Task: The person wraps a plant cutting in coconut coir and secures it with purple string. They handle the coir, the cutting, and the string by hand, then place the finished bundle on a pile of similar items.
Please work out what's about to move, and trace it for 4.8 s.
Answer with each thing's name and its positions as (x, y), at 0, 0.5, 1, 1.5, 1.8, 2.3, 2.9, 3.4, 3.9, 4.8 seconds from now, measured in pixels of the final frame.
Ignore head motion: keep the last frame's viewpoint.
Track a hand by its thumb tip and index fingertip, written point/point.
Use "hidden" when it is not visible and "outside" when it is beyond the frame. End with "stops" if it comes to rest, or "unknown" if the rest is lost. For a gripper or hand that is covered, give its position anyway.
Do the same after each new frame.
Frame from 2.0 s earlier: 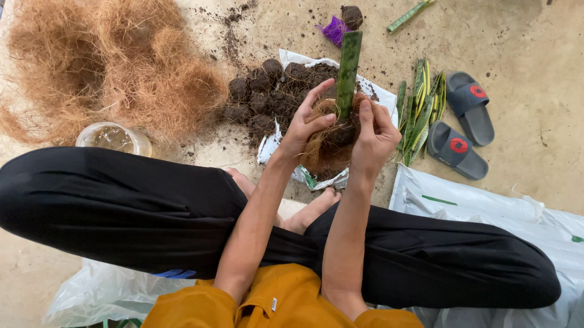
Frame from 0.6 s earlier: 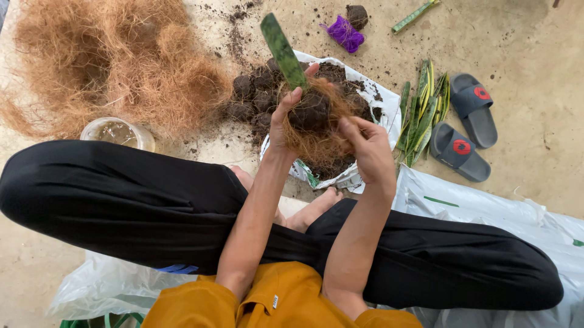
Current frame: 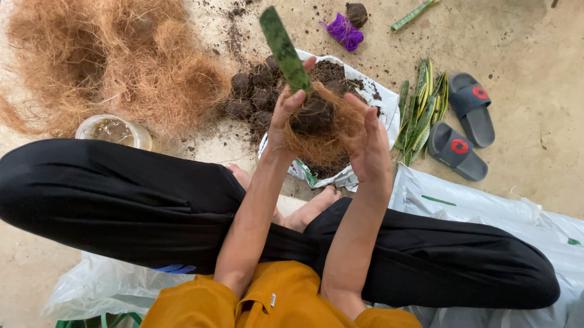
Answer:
snake plant cutting with coir-covered soil ball: (312, 107) (325, 113) (316, 105) (317, 101) (339, 101) (311, 97) (315, 102) (309, 96) (318, 104) (319, 99)
left hand: (303, 95)/(314, 58) (321, 103)/(324, 66) (314, 98)/(305, 67) (305, 93)/(311, 71) (338, 118)/(333, 80) (296, 93)/(306, 74) (303, 108)/(327, 70) (298, 93)/(317, 73) (319, 114)/(331, 81) (314, 110)/(325, 76)
right hand: (374, 114)/(352, 105) (375, 106)/(363, 103) (331, 108)/(332, 88) (336, 101)/(341, 79) (375, 104)/(355, 92) (305, 145)/(354, 84) (341, 114)/(343, 111) (305, 125)/(322, 113) (344, 109)/(352, 114) (331, 114)/(336, 111)

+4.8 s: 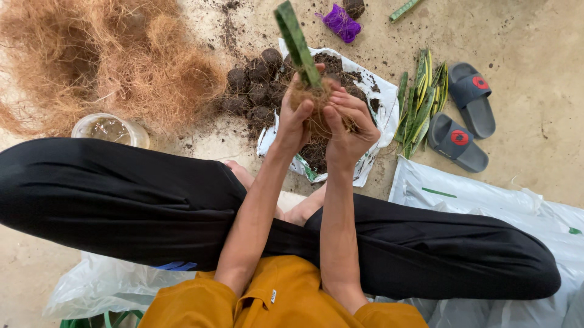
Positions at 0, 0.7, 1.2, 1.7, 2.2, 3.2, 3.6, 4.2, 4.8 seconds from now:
snake plant cutting with coir-covered soil ball: (315, 93) (314, 86) (314, 89) (308, 85) (306, 84) (318, 94) (325, 92) (317, 88) (324, 91)
left hand: (309, 104)/(320, 69) (310, 92)/(315, 79) (317, 96)/(315, 80) (313, 90)/(305, 74) (319, 94)/(308, 75) (317, 110)/(320, 74) (343, 115)/(328, 71) (332, 105)/(319, 72) (338, 107)/(331, 82)
right hand: (327, 108)/(332, 104) (341, 103)/(343, 99) (343, 106)/(341, 103) (316, 104)/(345, 75) (331, 101)/(331, 92) (370, 106)/(364, 98) (355, 106)/(359, 94) (329, 108)/(343, 91) (348, 118)/(340, 100)

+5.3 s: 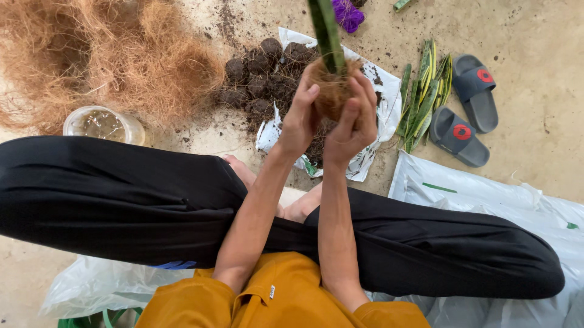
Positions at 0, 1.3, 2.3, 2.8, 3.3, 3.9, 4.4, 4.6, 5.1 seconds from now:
snake plant cutting with coir-covered soil ball: (333, 80) (323, 91) (314, 86) (341, 88) (327, 91) (340, 97) (327, 94) (317, 93) (338, 93)
left hand: (315, 93)/(329, 66) (320, 100)/(330, 74) (332, 97)/(323, 68) (340, 106)/(325, 59) (338, 100)/(335, 70) (348, 103)/(344, 77) (333, 95)/(336, 75) (320, 89)/(320, 76) (343, 101)/(350, 71)
right hand: (354, 98)/(350, 80) (312, 138)/(387, 73) (344, 109)/(332, 80) (378, 96)/(361, 78) (360, 101)/(346, 84) (368, 95)/(359, 82) (351, 100)/(340, 82) (318, 106)/(324, 79) (368, 99)/(354, 84)

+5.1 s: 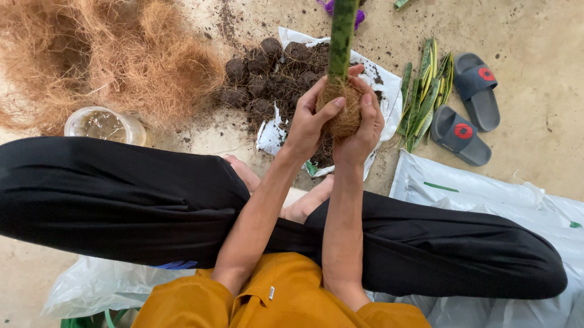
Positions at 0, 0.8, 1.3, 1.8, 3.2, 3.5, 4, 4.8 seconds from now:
snake plant cutting with coir-covered soil ball: (339, 93) (348, 90) (346, 88) (323, 82) (351, 92) (348, 92) (341, 97) (348, 97)
left hand: (344, 101)/(351, 71) (352, 109)/(355, 77) (354, 105)/(352, 89) (328, 87)/(328, 75) (320, 95)/(334, 70) (353, 102)/(351, 73) (352, 108)/(348, 90) (353, 103)/(357, 82)
right hand: (369, 100)/(355, 84) (378, 97)/(360, 78) (381, 102)/(376, 82) (357, 99)/(351, 104) (365, 100)/(366, 86) (383, 102)/(372, 86) (352, 119)/(353, 93) (361, 104)/(356, 94)

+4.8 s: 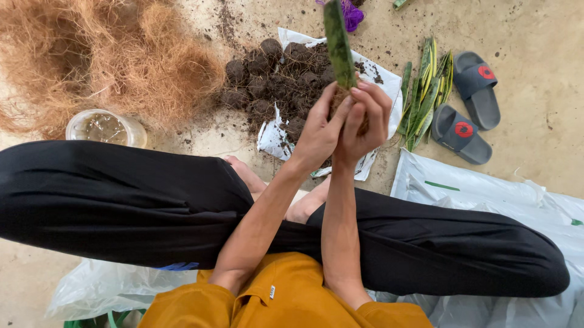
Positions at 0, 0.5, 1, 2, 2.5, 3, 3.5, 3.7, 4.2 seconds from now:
snake plant cutting with coir-covered soil ball: (348, 94) (361, 95) (365, 101) (372, 98) (375, 102) (371, 102) (365, 92) (351, 82) (340, 86)
left hand: (353, 100)/(357, 79) (357, 104)/(359, 77) (357, 107)/(360, 77) (365, 118)/(367, 81) (373, 132)/(374, 80) (377, 133)/(361, 77) (356, 124)/(353, 63) (345, 112)/(341, 51) (335, 102)/(335, 70)
right hand: (361, 101)/(356, 90) (399, 109)/(372, 97) (418, 116)/(384, 113) (422, 114)/(392, 106) (406, 125)/(379, 110) (400, 121)/(377, 105) (405, 105)/(404, 87) (399, 91)/(394, 73) (337, 87)/(347, 84)

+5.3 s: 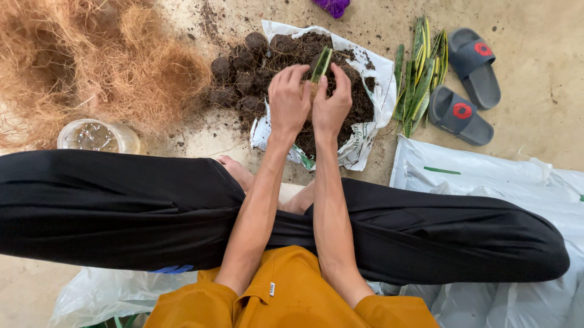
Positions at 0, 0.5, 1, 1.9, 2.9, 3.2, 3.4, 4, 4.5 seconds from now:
snake plant cutting with coir-covered soil ball: (315, 85) (316, 84) (317, 72) (302, 98) stops
bundle of purple string: (331, 5) (331, 5) (331, 5) (331, 5) (319, 31) (317, 19) (319, 6) outside outside
left hand: (308, 82)/(306, 67) (312, 75)/(309, 68) (322, 63)/(319, 55) (330, 25)/(328, 23) (309, 31)/(300, 21) (312, 12)/(309, 10) outside outside outside
right hand: (326, 78)/(334, 65) (326, 73)/(331, 58) (331, 62)/(338, 48) (338, 31)/(342, 24) (313, 51)/(325, 32) (309, 35)/(325, 16) (314, 22)/(321, 14) outside outside

